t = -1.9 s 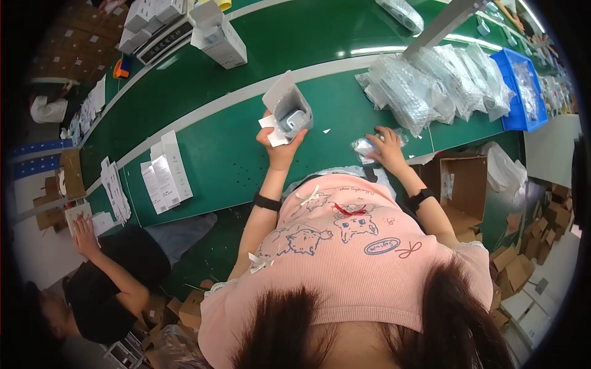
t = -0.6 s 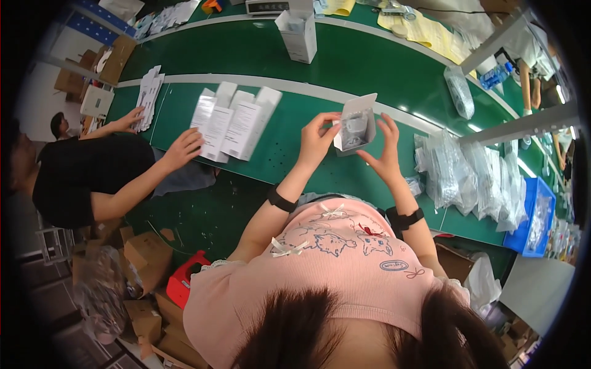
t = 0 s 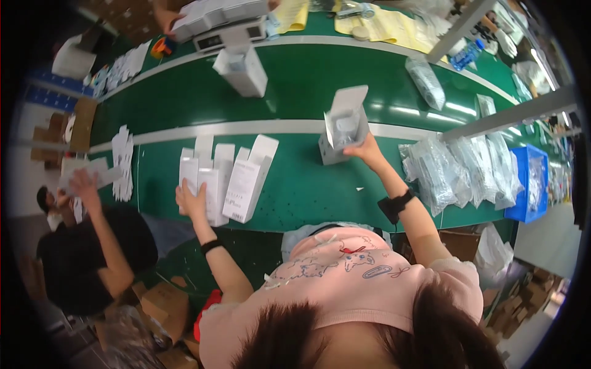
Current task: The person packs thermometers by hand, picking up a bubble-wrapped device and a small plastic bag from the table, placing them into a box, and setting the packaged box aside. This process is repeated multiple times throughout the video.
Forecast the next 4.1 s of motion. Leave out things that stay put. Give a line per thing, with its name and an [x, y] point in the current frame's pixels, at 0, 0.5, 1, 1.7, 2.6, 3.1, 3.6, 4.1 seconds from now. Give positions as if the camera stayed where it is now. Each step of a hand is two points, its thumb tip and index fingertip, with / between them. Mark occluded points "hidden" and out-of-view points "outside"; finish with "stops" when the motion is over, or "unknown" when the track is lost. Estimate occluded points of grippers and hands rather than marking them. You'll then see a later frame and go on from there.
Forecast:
white carton box: [344, 131] [358, 59] [237, 60] stops
white carton box: [248, 180] [248, 180] [324, 158] [376, 173] [397, 193] [348, 180] [338, 179] [326, 169]
bubble-wrapped device: [426, 82] [426, 82] [408, 78] [416, 121] [381, 158] [332, 172] hidden hidden
small plastic accessory bag: [406, 204] [406, 204] [406, 204] [406, 204] [400, 203] [397, 203] [352, 175] [335, 176]
left hand: [206, 185]/[184, 179] [261, 178]/[237, 167] [313, 186]/[299, 163] [345, 185]/[334, 147] [373, 188]/[351, 168] [334, 186]/[307, 173] [317, 168]/[310, 167] [309, 166]/[308, 165]
right hand: [342, 152]/[350, 114] [353, 79]/[372, 57] [401, 77]/[405, 57] [436, 101]/[435, 87] [387, 159]/[399, 141] [398, 202]/[399, 194] [355, 165]/[361, 165] [338, 181]/[323, 173]

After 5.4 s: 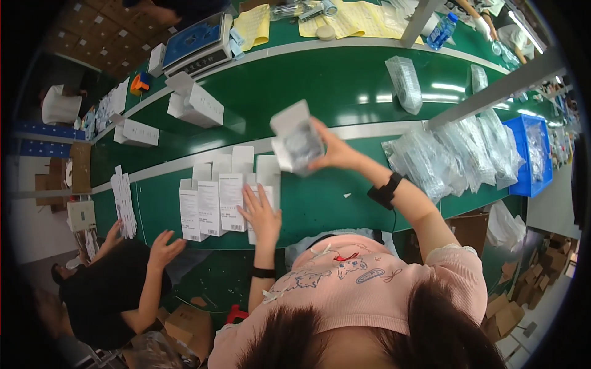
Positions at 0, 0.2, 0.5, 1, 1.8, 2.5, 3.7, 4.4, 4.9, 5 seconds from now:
white carton box: [297, 141] [324, 74] [198, 114] stops
white carton box: [266, 192] [295, 194] [293, 208] [308, 157] [314, 191] [328, 171] [327, 176] [331, 178] [317, 169] [317, 169]
bubble-wrapped device: [404, 85] [404, 85] [404, 85] [375, 88] [330, 196] [336, 195] [335, 198] hidden hidden hidden
small plastic accessory bag: hidden hidden hidden hidden hidden [391, 144] [380, 160] [381, 153] [324, 175] [321, 173]
left hand: [281, 211]/[259, 185] [306, 207]/[279, 179] [295, 197]/[278, 179] [319, 178]/[295, 142] [337, 194]/[308, 188] [337, 194]/[314, 177] [326, 180]/[317, 179] [322, 174]/[313, 172] [305, 166]/[304, 168] [306, 167]/[303, 169]
right hand: [311, 168]/[307, 117] [324, 97]/[337, 57] [357, 88]/[360, 59] [374, 78]/[380, 60] [320, 172]/[321, 151] [389, 161]/[388, 154] [378, 153]/[378, 147] [378, 146]/[383, 138] [333, 184]/[328, 179] [332, 192]/[328, 185]

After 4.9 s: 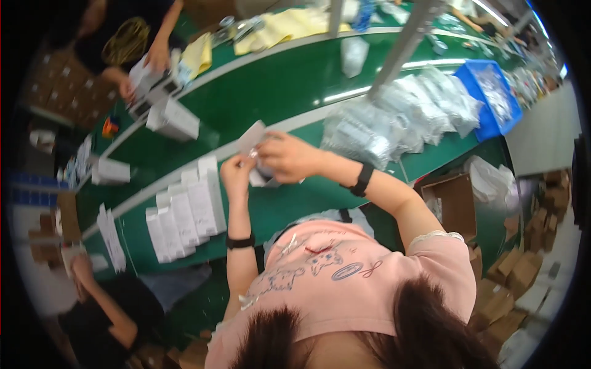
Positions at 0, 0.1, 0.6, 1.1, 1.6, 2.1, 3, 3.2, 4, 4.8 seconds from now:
white carton box: [259, 157] [258, 157] [258, 149] [260, 155] [212, 120] [212, 95] [222, 99] stops
bubble-wrapped device: [354, 55] [354, 55] [354, 55] [354, 55] [354, 55] [354, 55] [345, 67] [380, 82] [462, 193] [475, 202]
bubble-wrapped device: hidden hidden hidden hidden hidden hidden [430, 61] [430, 61] [430, 61] [332, 55]
small plastic accessory bag: [263, 159] [260, 157] [255, 161] [267, 161] [218, 124] hidden hidden hidden hidden hidden
left hand: [252, 160]/[252, 162] [253, 160]/[251, 162] [253, 157]/[251, 162] [259, 157]/[256, 163] [204, 125]/[202, 129] [186, 101]/[178, 102] [309, 74]/[302, 69] [326, 83]/[321, 79] [444, 206]/[452, 183] [353, 70]/[340, 62]
right hand: [274, 166]/[267, 161] [276, 173]/[268, 167] [256, 182]/[257, 174] [279, 182]/[271, 173] [326, 156]/[322, 142] [374, 195]/[369, 188] [421, 201]/[420, 196] [417, 205]/[416, 201] [459, 198]/[445, 185] [482, 196]/[478, 195]

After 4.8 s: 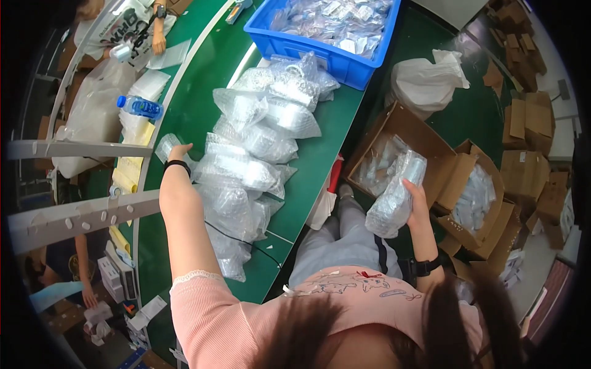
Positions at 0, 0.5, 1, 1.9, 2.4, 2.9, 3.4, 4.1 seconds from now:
bubble-wrapped device: [397, 194] [400, 115] [281, 82] [275, 84] hidden hidden hidden hidden
bubble-wrapped device: [171, 149] [168, 134] [230, 129] [243, 115] hidden hidden hidden hidden
bunch of small plastic bags: [332, 20] [332, 20] [332, 20] [332, 20] [352, 11] [339, 26] [330, 15] outside
left hand: [193, 144]/[183, 144] [155, 123]/[166, 121] [235, 123]/[217, 122] [237, 153]/[209, 147] outside [320, 8]/[303, 19] [317, 6]/[323, 13] outside
right hand: [404, 180]/[402, 170] [408, 98]/[395, 87] [261, 75]/[249, 40] [292, 23]/[291, 15] outside [343, 4]/[351, 5] outside/[324, 1] outside

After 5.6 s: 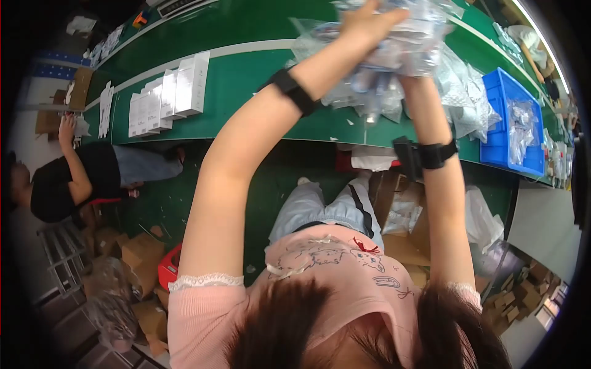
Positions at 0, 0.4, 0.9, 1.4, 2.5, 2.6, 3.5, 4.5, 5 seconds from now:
white carton box: hidden hidden hidden hidden hidden hidden [195, 70] [218, 23] [212, 34]
bubble-wrapped device: [371, 11] [371, 11] [371, 11] [371, 11] [371, 11] [371, 11] [371, 11] [324, 20] [238, 16]
bunch of small plastic bags: [397, 42] [240, 65] [245, 84] [254, 85] stops
small plastic accessory bag: hidden [449, 155] [449, 155] hidden [276, 80] [265, 77] hidden hidden hidden
left hand: [402, 10]/[384, 6] [234, 48]/[236, 46] [238, 71]/[234, 56] [245, 73]/[244, 57] [242, 46]/[235, 35] [247, 50]/[241, 40] [195, 80]/[192, 66] [219, 40]/[208, 23] [224, 44]/[205, 37]
right hand: [407, 23]/[386, 16] [255, 51]/[262, 47] [254, 81]/[267, 56] [472, 101]/[481, 91] [307, 98]/[308, 72] [292, 93]/[290, 68] [207, 61]/[212, 32] outside outside

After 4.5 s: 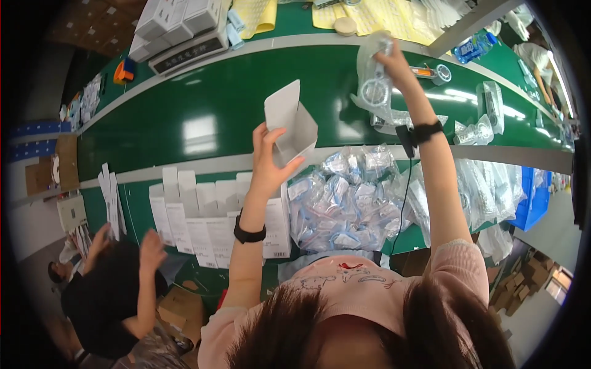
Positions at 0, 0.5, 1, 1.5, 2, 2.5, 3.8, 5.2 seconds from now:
white carton box: [292, 129] [280, 142] [293, 164] [277, 167] [272, 193] [275, 172] [337, 272] [311, 220]
bubble-wrapped device: [375, 76] [296, 94] [307, 129] [301, 140] [304, 170] [308, 132] [368, 140] [316, 116]
light blue device with orange battery: [431, 74] [431, 74] [431, 74] [395, 69] [401, 21] stops
left hand: [299, 160]/[277, 131] [304, 161]/[270, 147] [322, 178]/[289, 166] [307, 187]/[274, 178] [305, 202]/[272, 198] [306, 188]/[273, 182] [345, 261]/[321, 197] [323, 247]/[315, 231]
right hand: [371, 55]/[379, 35] [298, 113]/[323, 84] [329, 147]/[332, 111] [410, 67]/[401, 51] [397, 31]/[409, 27] [347, 113]/[320, 68] [400, 233]/[407, 191] [360, 180]/[366, 137]

